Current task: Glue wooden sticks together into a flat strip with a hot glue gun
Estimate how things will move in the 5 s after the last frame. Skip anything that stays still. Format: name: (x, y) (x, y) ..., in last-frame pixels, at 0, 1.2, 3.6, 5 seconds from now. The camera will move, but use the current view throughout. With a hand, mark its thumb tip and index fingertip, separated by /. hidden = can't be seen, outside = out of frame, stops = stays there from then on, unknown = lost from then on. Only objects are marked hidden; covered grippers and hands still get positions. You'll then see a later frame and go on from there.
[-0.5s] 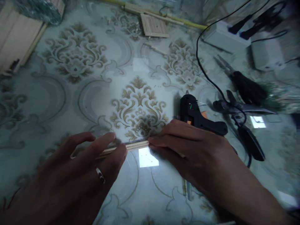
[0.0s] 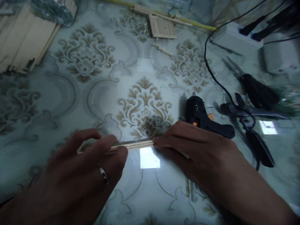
strip of wooden sticks: (134, 146) (126, 150) (126, 194) (128, 183)
left hand: (110, 163)/(125, 165) (91, 134)/(100, 138) (112, 187)/(120, 189) (104, 187)/(119, 188)
right hand: (161, 140)/(156, 152) (161, 141)/(153, 151) (154, 215)/(146, 199) (153, 199)/(148, 200)

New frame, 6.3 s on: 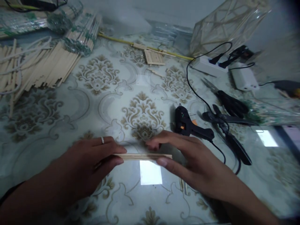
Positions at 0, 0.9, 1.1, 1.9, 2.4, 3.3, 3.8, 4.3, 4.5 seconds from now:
strip of wooden sticks: (131, 157) (131, 159) (133, 160) (132, 152) (132, 152) (131, 154) (136, 152) (155, 136) (158, 144)
left hand: (117, 154)/(126, 157) (123, 160)/(123, 170) (125, 158)/(126, 166) (118, 150)/(119, 161) (120, 150)/(124, 161) (114, 154)/(111, 171) (118, 153)/(111, 171) (111, 139)/(96, 157) (113, 145)/(97, 164)
right hand: (153, 156)/(148, 148) (139, 161)/(137, 165) (143, 162)/(140, 168) (150, 147)/(144, 158) (153, 147)/(149, 163) (169, 151)/(137, 151) (164, 143)/(160, 167) (203, 130)/(172, 147) (190, 135)/(171, 163)

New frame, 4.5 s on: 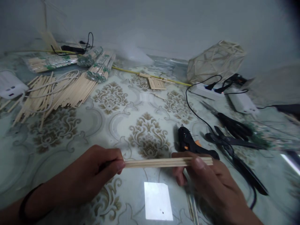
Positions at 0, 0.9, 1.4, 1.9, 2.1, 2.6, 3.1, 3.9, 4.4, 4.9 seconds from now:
strip of wooden sticks: (164, 162) (159, 153) (159, 148) (151, 149) (147, 147) (151, 160) (145, 174) (141, 173) (142, 174) (149, 176)
left hand: (124, 161)/(108, 178) (118, 148)/(102, 163) (118, 144)/(113, 154) (114, 139)/(105, 149) (111, 138)/(100, 146) (116, 156)/(112, 164) (117, 173)/(126, 177) (121, 174)/(129, 185) (126, 176)/(133, 184) (131, 174)/(138, 179)
right hand: (191, 157)/(177, 183) (187, 148)/(182, 170) (189, 142)/(191, 172) (179, 149)/(178, 167) (175, 147)/(172, 158) (167, 158)/(169, 167) (157, 172)/(155, 179) (156, 185)/(145, 179) (155, 188)/(145, 181) (167, 173)/(159, 174)

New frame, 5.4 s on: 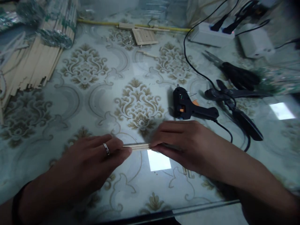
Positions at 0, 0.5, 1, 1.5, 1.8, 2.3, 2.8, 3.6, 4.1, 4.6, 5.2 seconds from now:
strip of wooden sticks: (139, 147) (140, 146) (137, 147) (136, 147) (140, 121) (132, 125) (132, 127) (95, 162) (107, 163) (115, 159) (116, 164)
black hot glue gun: (190, 107) (190, 107) (190, 107) (190, 107) (190, 107) (190, 107) (190, 107) (190, 107) (178, 104) (194, 86) (157, 121)
left hand: (117, 151)/(127, 155) (122, 154)/(131, 157) (114, 152)/(111, 159) (109, 145)/(101, 153) (95, 124)/(95, 132) (88, 121)/(82, 135) (87, 120)/(77, 137) (93, 113)/(86, 129) (110, 146)/(116, 121) (119, 156)/(120, 130) (122, 156)/(126, 143)
right hand: (152, 144)/(153, 151) (153, 143)/(154, 149) (153, 142)/(153, 149) (152, 144)/(149, 151) (162, 120)/(163, 124) (160, 126)/(168, 146) (161, 126)/(165, 145) (197, 110)/(195, 96) (180, 105)/(182, 92) (179, 107)/(184, 101) (154, 127)/(158, 134)

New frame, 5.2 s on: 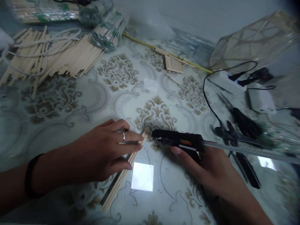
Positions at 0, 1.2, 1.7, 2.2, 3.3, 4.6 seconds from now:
strip of wooden sticks: (126, 169) (125, 170) (125, 170) (125, 170) (125, 169) (135, 167)
left hand: (132, 162)/(139, 152) (131, 160)/(141, 151) (132, 160)/(141, 152) (132, 160)/(141, 151) (132, 167)/(136, 157) (126, 204)/(143, 165)

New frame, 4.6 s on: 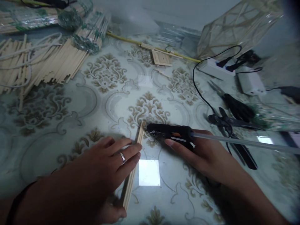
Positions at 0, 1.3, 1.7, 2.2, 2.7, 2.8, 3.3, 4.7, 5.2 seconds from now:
black hot glue gun: (172, 134) (173, 137) (173, 137) (172, 138) (172, 137) (172, 138) (172, 139) (181, 141) (174, 154)
left hand: (128, 204)/(141, 162) (124, 208)/(137, 167) (124, 206)/(136, 165) (124, 208)/(137, 166) (122, 208)/(137, 165) (122, 207)/(136, 165) (124, 208)/(137, 165) (124, 203)/(134, 169) (124, 205)/(131, 175)
right hand: (165, 138)/(169, 147) (166, 142)/(172, 151) (166, 141)/(169, 149) (166, 142)/(169, 149) (165, 143)/(168, 148) (165, 144)/(169, 148) (165, 145)/(172, 151) (163, 145)/(169, 149) (158, 156)/(166, 161)

